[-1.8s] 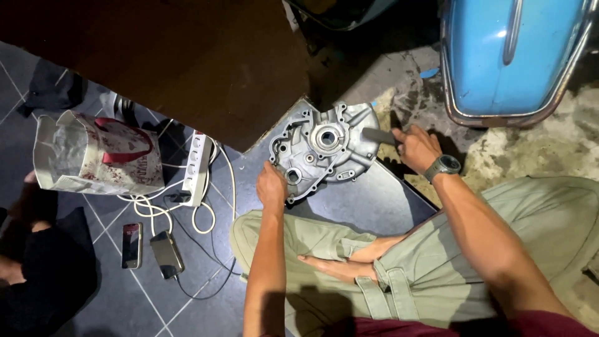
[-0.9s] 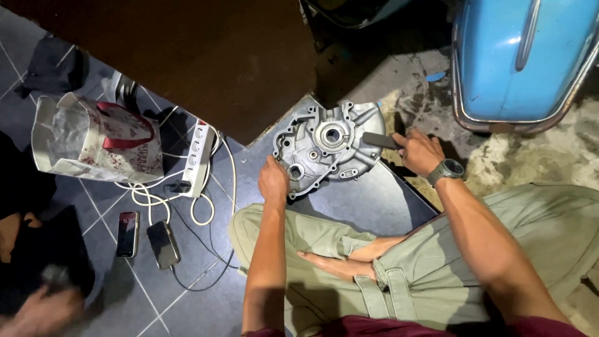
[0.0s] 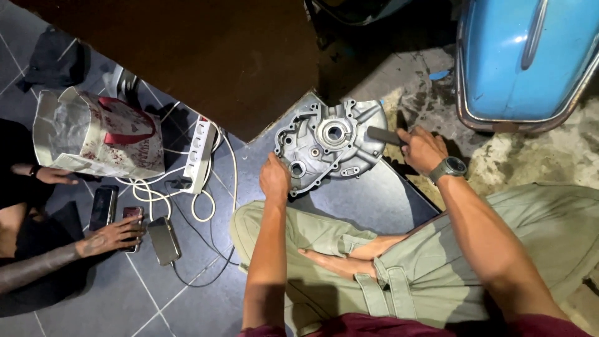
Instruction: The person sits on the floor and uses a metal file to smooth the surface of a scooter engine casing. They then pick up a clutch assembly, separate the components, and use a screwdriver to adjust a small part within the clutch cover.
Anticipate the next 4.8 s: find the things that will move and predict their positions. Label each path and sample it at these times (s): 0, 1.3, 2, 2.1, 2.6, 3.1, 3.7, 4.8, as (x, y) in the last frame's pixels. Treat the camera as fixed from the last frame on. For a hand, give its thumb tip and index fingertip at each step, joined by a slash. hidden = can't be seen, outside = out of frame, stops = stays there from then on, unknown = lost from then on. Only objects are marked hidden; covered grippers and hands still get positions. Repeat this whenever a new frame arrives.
flat metal file: (399, 139) (397, 146) (390, 146) (379, 151) (385, 141) (378, 146) (374, 150) (373, 149)
right hand: (406, 149)/(400, 129) (406, 155)/(397, 138) (391, 152)/(385, 139) (384, 157)/(378, 146) (392, 147)/(384, 139) (384, 150)/(375, 143) (376, 154)/(367, 149) (377, 155)/(369, 148)

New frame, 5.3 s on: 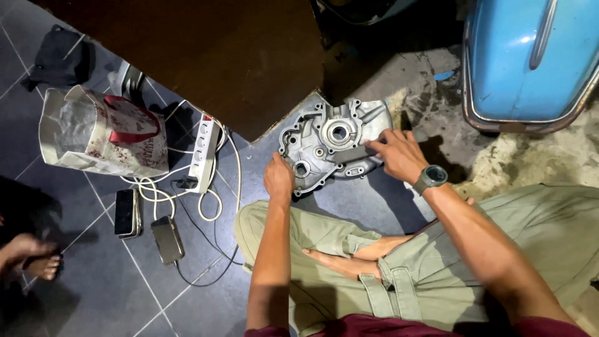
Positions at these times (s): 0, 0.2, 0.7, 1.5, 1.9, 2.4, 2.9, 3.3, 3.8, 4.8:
flat metal file: (373, 149) (372, 149) (368, 152) (366, 149) (369, 148) (368, 149) (365, 151) (357, 145) (354, 136) (342, 128)
left hand: (282, 161)/(280, 160) (282, 162)/(281, 161) (279, 160)/(279, 161) (276, 162)/(278, 163) (278, 161)/(277, 161) (280, 158)/(278, 158) (283, 161)/(274, 156) (279, 156)/(266, 143) (287, 150)/(267, 137) (298, 148)/(272, 130)
right hand: (378, 154)/(371, 148) (375, 155)/(368, 148) (374, 156)/(362, 149) (371, 154)/(361, 145) (373, 152)/(363, 143) (371, 154)/(362, 144) (373, 152)/(359, 147) (366, 149)/(352, 139) (362, 140)/(347, 130) (353, 131)/(337, 122)

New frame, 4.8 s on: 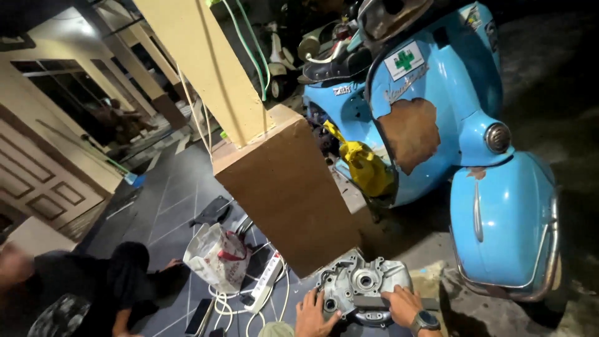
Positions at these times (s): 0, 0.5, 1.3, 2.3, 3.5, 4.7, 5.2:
flat metal file: (386, 301) (395, 296) (417, 317) (416, 319) (420, 322) (417, 326) (414, 328)
left hand: (340, 312)/(322, 290) (348, 307)/(326, 286) (355, 325)/(332, 306) (356, 327)/(332, 309) (354, 332)/(331, 313) (354, 332)/(331, 312) outside/(329, 313)
right hand: (395, 307)/(382, 295) (403, 301)/(390, 290) (423, 324)/(413, 311) (420, 326)/(410, 313) (425, 329)/(416, 316) (421, 333)/(412, 320) (418, 336)/(409, 323)

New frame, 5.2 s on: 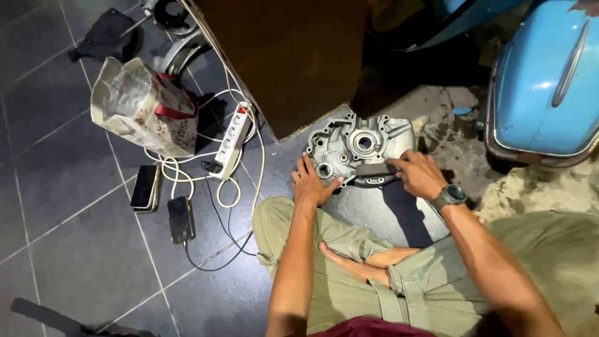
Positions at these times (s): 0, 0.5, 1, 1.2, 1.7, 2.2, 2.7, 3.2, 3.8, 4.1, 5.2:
flat metal file: (394, 168) (400, 163) (396, 170) (398, 168) (390, 176) (390, 175) (385, 178) (378, 184) (387, 180) (379, 183) (386, 180)
left hand: (342, 179)/(304, 156) (344, 185)/(303, 154) (345, 186)/(305, 157) (341, 181)/(304, 157) (314, 181)/(304, 155) (306, 183)/(305, 157) (305, 176)/(309, 156) (303, 170)/(309, 155) stops
right hand: (398, 174)/(389, 163) (404, 170)/(397, 157) (399, 177)/(391, 164) (399, 174)/(392, 160) (389, 182)/(385, 171) (391, 183)/(389, 174) (386, 188)/(385, 178) (377, 193)/(377, 184) (384, 188)/(384, 179) (379, 192)/(378, 181) (385, 189)/(384, 179)

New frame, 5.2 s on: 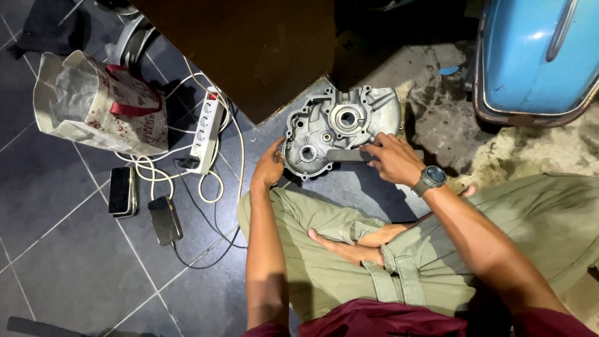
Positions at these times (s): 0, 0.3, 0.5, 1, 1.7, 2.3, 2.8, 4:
flat metal file: (371, 155) (363, 161) (366, 160) (361, 163) (370, 157) (361, 163) (367, 162) (373, 182)
right hand: (371, 165)/(369, 155) (364, 171)/(360, 159) (367, 169)/(361, 156) (364, 174)/(358, 160) (370, 167)/(366, 155) (363, 173)/(357, 159) (368, 172)/(363, 157) (378, 190)/(368, 170)

